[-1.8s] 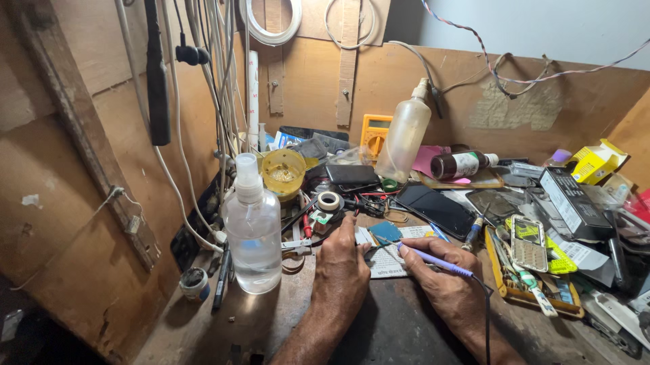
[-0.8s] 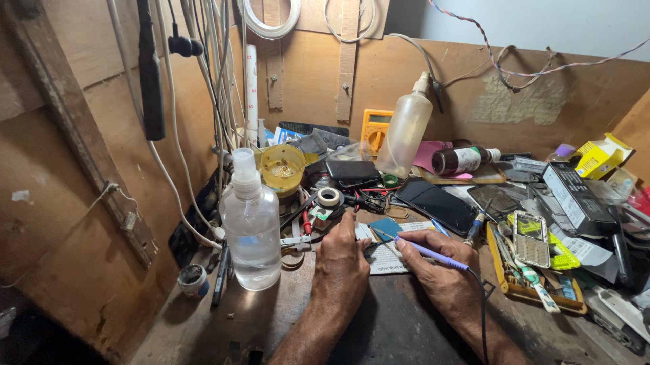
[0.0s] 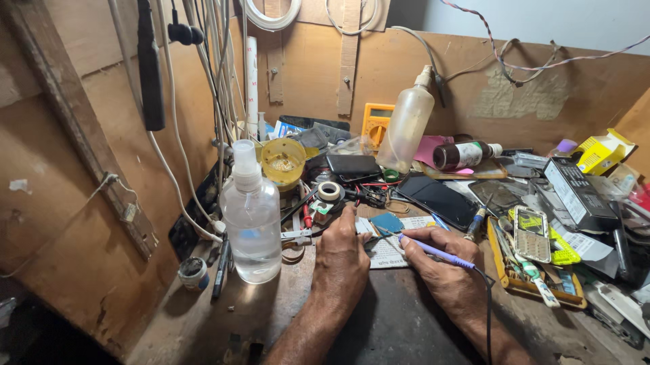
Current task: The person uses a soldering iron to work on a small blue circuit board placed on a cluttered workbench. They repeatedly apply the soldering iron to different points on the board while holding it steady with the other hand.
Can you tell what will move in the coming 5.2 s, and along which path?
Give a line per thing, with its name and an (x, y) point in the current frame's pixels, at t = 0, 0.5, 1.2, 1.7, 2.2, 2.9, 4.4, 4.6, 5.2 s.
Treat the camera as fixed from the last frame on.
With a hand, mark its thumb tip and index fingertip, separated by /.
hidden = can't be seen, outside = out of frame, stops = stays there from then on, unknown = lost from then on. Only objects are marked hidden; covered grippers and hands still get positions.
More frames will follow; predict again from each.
purple soldering iron: (434, 251) (438, 255) (445, 259) (449, 257) (443, 257) (447, 257) (436, 248) stops
right hand: (403, 243)/(404, 236) (409, 247)/(409, 240) (413, 250)/(414, 243) (416, 246)/(417, 239) (411, 249)/(413, 241) (414, 248)/(416, 241) (405, 242)/(405, 233) stops

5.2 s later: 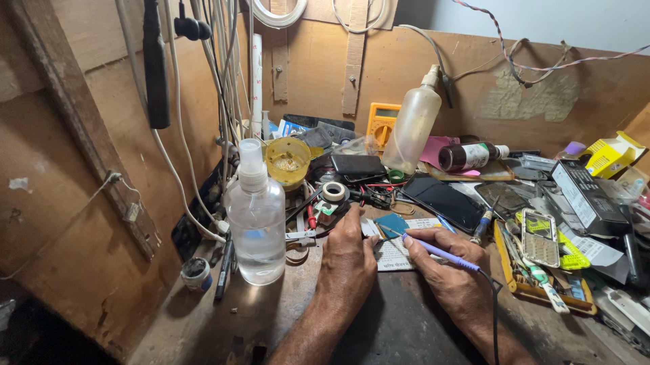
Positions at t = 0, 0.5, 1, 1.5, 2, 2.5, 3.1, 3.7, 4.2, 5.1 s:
purple soldering iron: (438, 251) (437, 251) (436, 251) (438, 251) (437, 253) (440, 254) (444, 257) (450, 262) (456, 266) (431, 255)
left hand: (371, 237)/(359, 205) (371, 236)/(358, 205) (371, 237)/(358, 207) (371, 237)/(358, 206) (372, 236)/(358, 206) (369, 234)/(360, 208) (368, 233)/(358, 205) (371, 233)/(358, 206) (370, 233)/(357, 205) (369, 208)/(358, 209)
right hand: (408, 245)/(408, 236) (408, 242)/(407, 234) (407, 243)/(407, 234) (408, 243)/(406, 234) (407, 244)/(408, 235) (410, 247)/(411, 239) (413, 249)/(414, 240) (417, 252)/(419, 244) (421, 254)/(422, 248) (404, 246)/(403, 236)

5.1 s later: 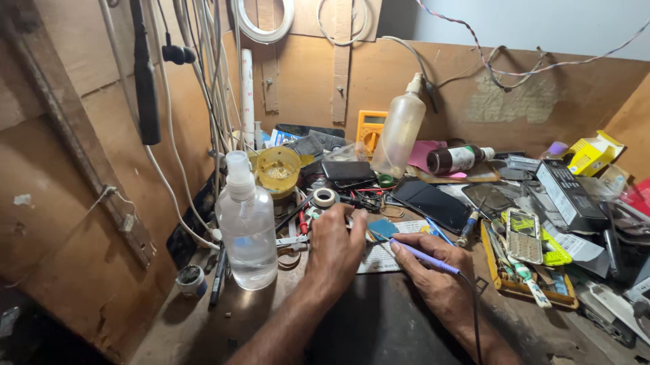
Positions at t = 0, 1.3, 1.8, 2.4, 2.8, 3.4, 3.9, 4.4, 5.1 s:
left hand: (362, 212)/(352, 213) (362, 228)/(349, 219) (364, 235)/(353, 223) (350, 214)/(345, 208) (354, 215)/(347, 210) (352, 217)/(348, 206) (361, 248)/(347, 227) stops

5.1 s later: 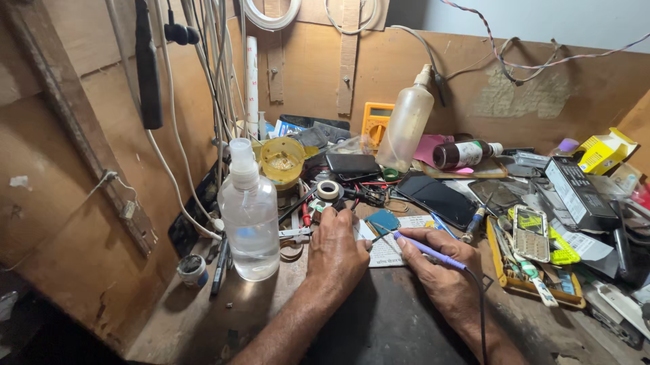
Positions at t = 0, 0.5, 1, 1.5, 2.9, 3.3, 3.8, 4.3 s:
purple soldering iron: (428, 250) (430, 251) (429, 251) (428, 251) (428, 251) (429, 251) (433, 251) (488, 253)
right hand: (402, 244)/(403, 232) (404, 244)/(402, 232) (403, 247)/(402, 235) (402, 246)/(401, 234) (402, 247)/(401, 235) (404, 246)/(402, 234) (408, 243)/(407, 233) (459, 239)/(457, 225)

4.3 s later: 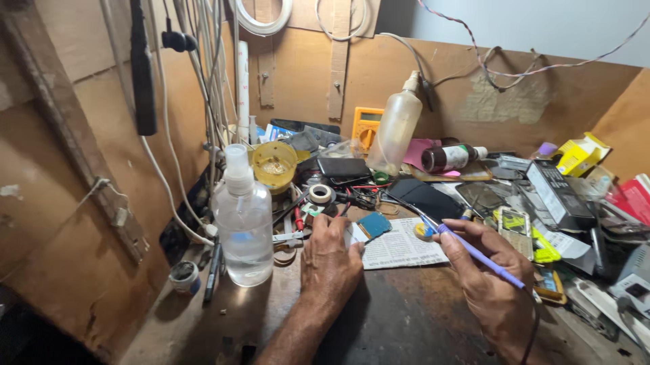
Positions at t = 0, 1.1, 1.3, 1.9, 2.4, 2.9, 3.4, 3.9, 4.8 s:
purple soldering iron: (475, 253) (421, 252) (420, 252) (420, 251) (415, 251) stops
left hand: (360, 246)/(347, 225) (356, 247)/(343, 222) (356, 248)/(344, 224) (356, 248)/(344, 223) (353, 243)/(340, 225) (341, 219)/(344, 205) (348, 213)/(343, 200) (350, 214)/(341, 201) (353, 214)/(343, 190)
right hand: (447, 241)/(446, 227) (392, 243)/(390, 239) (392, 245)/(390, 241) (393, 242)/(391, 239) (388, 243)/(386, 239) stops

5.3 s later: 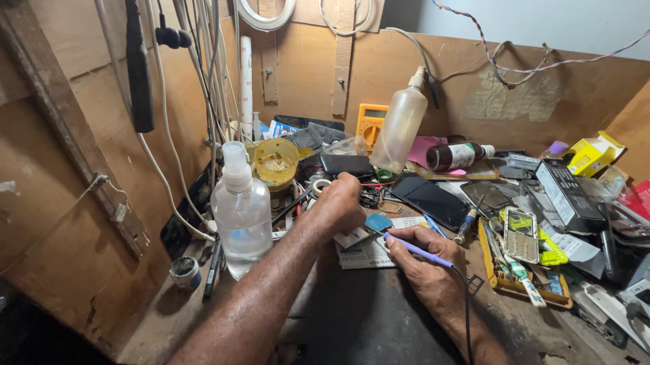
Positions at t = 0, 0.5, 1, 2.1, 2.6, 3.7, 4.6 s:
purple soldering iron: (415, 249) (416, 249) (417, 250) (419, 251) (422, 252) (427, 256) (431, 260)
right hand: (389, 243)/(389, 237) (388, 243)/(388, 236) (390, 243)/(389, 237) (391, 244)/(391, 237) (394, 244)/(393, 239) (399, 250)/(398, 241) (402, 250)/(404, 244)

